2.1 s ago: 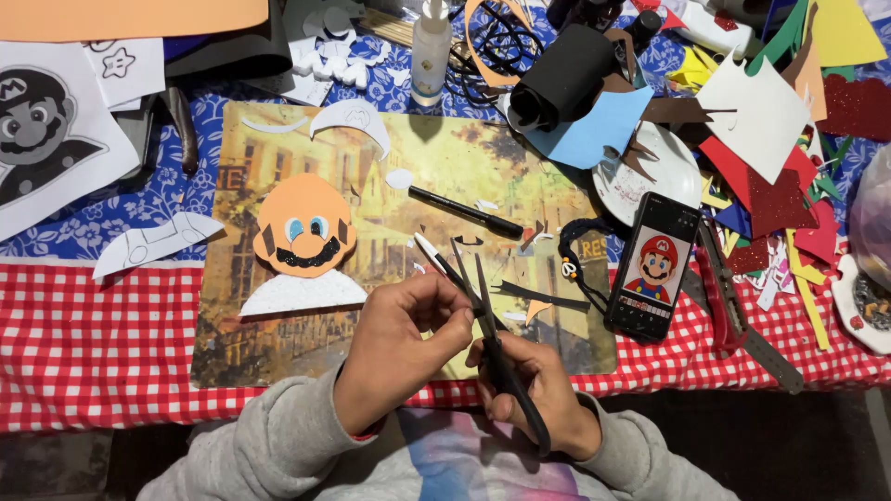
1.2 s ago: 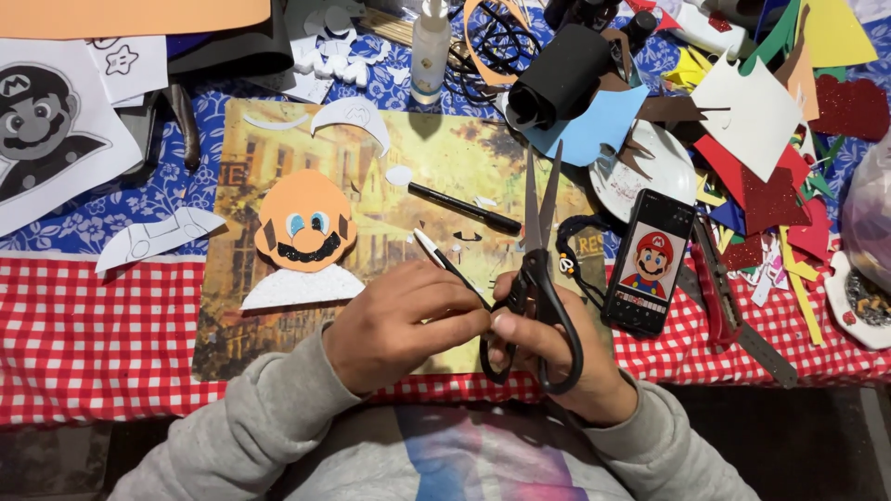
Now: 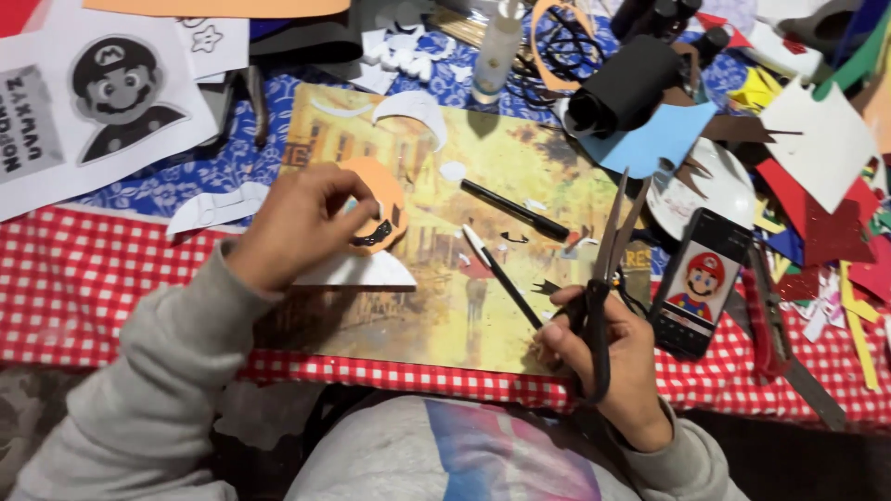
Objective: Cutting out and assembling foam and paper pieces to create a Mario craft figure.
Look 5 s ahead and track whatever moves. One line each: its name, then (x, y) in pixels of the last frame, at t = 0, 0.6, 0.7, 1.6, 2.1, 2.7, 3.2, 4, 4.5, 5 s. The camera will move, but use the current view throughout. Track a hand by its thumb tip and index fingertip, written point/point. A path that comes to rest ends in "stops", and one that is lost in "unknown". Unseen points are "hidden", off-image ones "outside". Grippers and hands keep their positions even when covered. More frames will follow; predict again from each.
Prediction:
black-handled scissors: (599, 287) (569, 293) (569, 292) (599, 286) (539, 321) (519, 317) (519, 321) stops
tiny black foam pupil piece: (426, 255) (357, 210) (371, 219) (517, 322) (519, 302) (518, 294) (518, 291) (516, 286) stops
left hand: (375, 206)/(367, 204) (352, 199)/(350, 201) (358, 201)/(354, 202) (505, 314)/(503, 323) (508, 298)/(509, 308) (505, 294)/(505, 304) (506, 292)/(508, 305) (502, 287)/(503, 299) (501, 285)/(503, 295) (500, 284)/(502, 291)
right hand: (550, 327)/(555, 301) (528, 337)/(532, 309) (527, 337)/(531, 308) (533, 327)/(550, 290) (526, 385)/(503, 325) (508, 392)/(492, 299) (507, 387)/(492, 296) (500, 377)/(485, 317) (497, 370)/(484, 334) (501, 381)/(485, 335)

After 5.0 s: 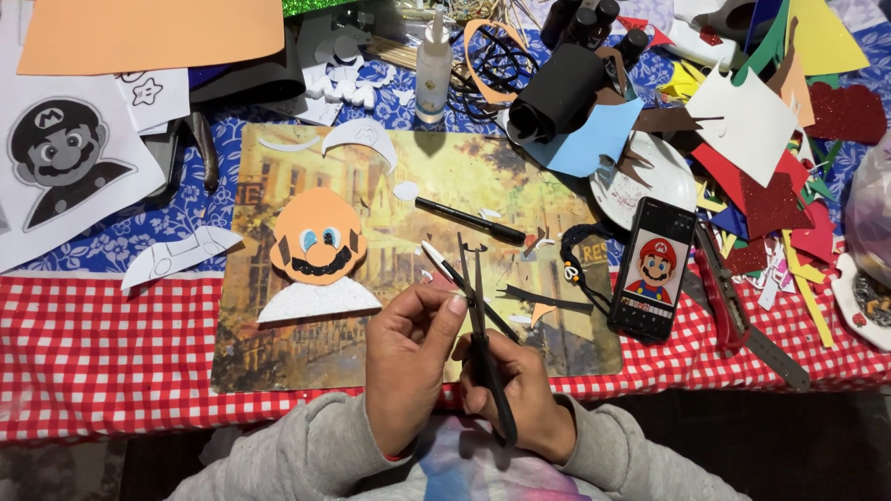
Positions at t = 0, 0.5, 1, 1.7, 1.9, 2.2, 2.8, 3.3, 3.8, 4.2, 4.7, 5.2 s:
tiny black foam pupil piece: (471, 299) (467, 297) (466, 297) (465, 296) (465, 296) (465, 296) (453, 289) (468, 303) stops
left hand: (458, 303)/(462, 310) (456, 301)/(458, 309) (454, 302)/(454, 312) (453, 301)/(453, 311) (453, 301)/(456, 310) (452, 301)/(454, 311) (442, 287)/(444, 295) (460, 305)/(462, 317) stops
right hand: (472, 398)/(457, 354) (475, 398)/(463, 353) (463, 394)/(463, 356) (470, 392)/(462, 356) (468, 389)/(461, 357) (484, 360)/(463, 354) (486, 397)/(468, 333) (490, 415)/(454, 351) (483, 410)/(457, 351) (479, 408)/(458, 354) stops

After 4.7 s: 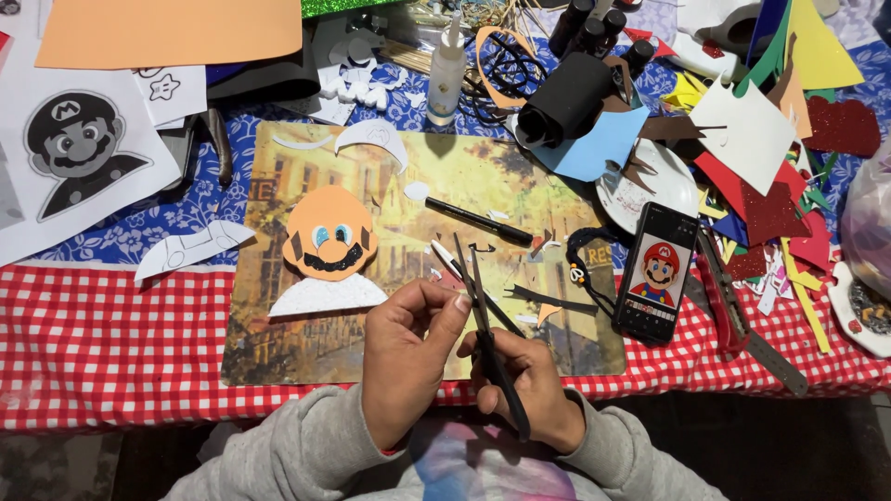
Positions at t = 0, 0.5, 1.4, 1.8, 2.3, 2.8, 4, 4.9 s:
black-handled scissors: (484, 334) (485, 332) (528, 304) (525, 290) (522, 280) (522, 279) (524, 278) (531, 276)
tiny black foam pupil piece: (472, 298) (472, 296) (342, 239) hidden hidden hidden hidden (321, 234)
left hand: (463, 301)/(465, 309) (464, 301)/(465, 309) (338, 236)/(326, 235) (326, 234)/(321, 236) (331, 237)/(319, 241) (329, 239)/(316, 242) (327, 235)/(312, 238) (311, 246)/(311, 239)
right hand: (486, 401)/(463, 351) (483, 397)/(463, 352) (519, 334)/(518, 316) (519, 333)/(521, 311) (520, 327)/(523, 305) (519, 326)/(523, 304) (520, 326)/(523, 306) (528, 322)/(531, 303)

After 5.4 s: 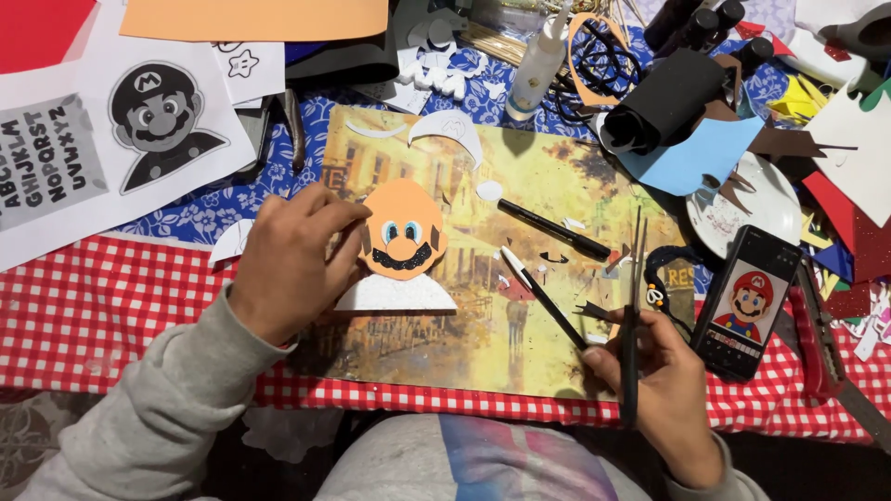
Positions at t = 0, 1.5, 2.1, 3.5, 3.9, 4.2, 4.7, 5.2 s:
clear glue bottle: (539, 72) (532, 55) (579, 325) (664, 404) (581, 447) (533, 431) (527, 417) (524, 419)
tiny black foam pupil piece: (369, 213) (441, 307) (464, 360) hidden (398, 237) (394, 238) stops
left hand: (363, 235)/(365, 220) (403, 322)/(422, 313) (416, 389)/(442, 364) (427, 354)/(428, 360) (393, 238)/(395, 231) (388, 237)/(388, 232) (385, 245)/(384, 240) (386, 247)/(383, 242)
right hand: (590, 352)/(607, 317) (497, 69)/(536, 40) (574, 367)/(538, 266) (690, 435)/(609, 312) (579, 484)/(541, 396) (522, 476)/(496, 399) (514, 463)/(490, 391) (513, 467)/(488, 395)

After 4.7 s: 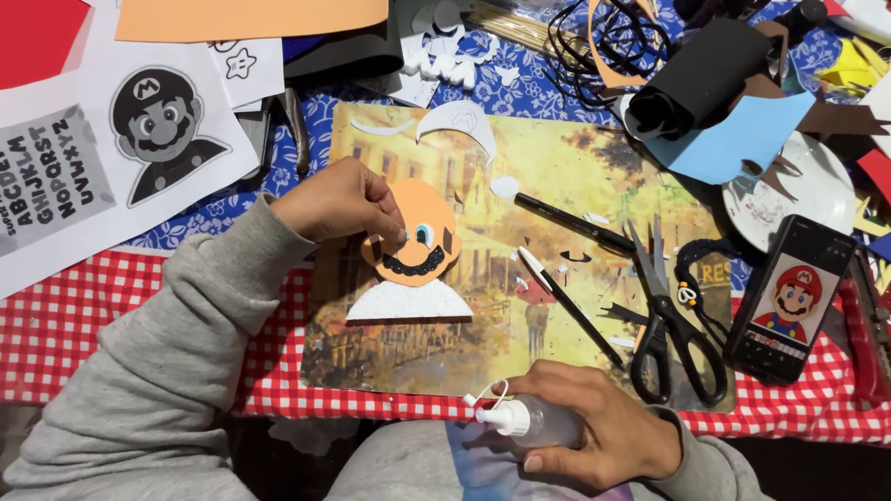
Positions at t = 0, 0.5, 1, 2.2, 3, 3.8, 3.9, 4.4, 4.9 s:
clear glue bottle: (540, 423) (538, 424) (539, 426) (553, 410) stops
left hand: (396, 239)/(395, 233) (397, 241)/(394, 235) (397, 239)/(389, 233) (399, 284)/(398, 247) (400, 280)/(398, 248) stops
right hand: (527, 468)/(504, 391) (526, 472)/(501, 395) (526, 473)/(501, 395) (544, 453)/(522, 389) stops

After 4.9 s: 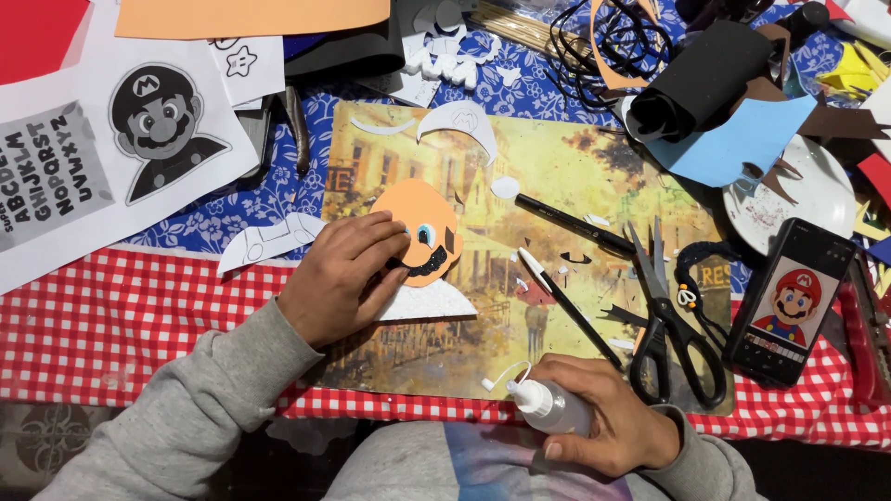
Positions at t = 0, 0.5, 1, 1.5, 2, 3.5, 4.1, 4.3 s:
clear glue bottle: (555, 409) (613, 398) (752, 332) (753, 314) (630, 74) (599, 58) stops
foam Mario figure: (416, 250) (416, 250) (416, 250) (439, 281) (435, 276) (406, 301) stops
tiny black foam pupil piece: (403, 233) (403, 233) (403, 233) (435, 288) (422, 253) (398, 279) stops
left hand: (400, 275)/(404, 242) (373, 257)/(366, 220) (395, 321)/(366, 279) (369, 330)/(360, 323) (393, 340)/(370, 312) (471, 361)/(474, 287) outside/(700, 340) outside/(709, 415)
right hand: (546, 456)/(525, 392) (604, 435)/(567, 367) (674, 307)/(703, 234) (690, 281)/(709, 207) (591, 86)/(611, 53) (624, 397)/(606, 296) outside/(712, 403) outside/(686, 380)

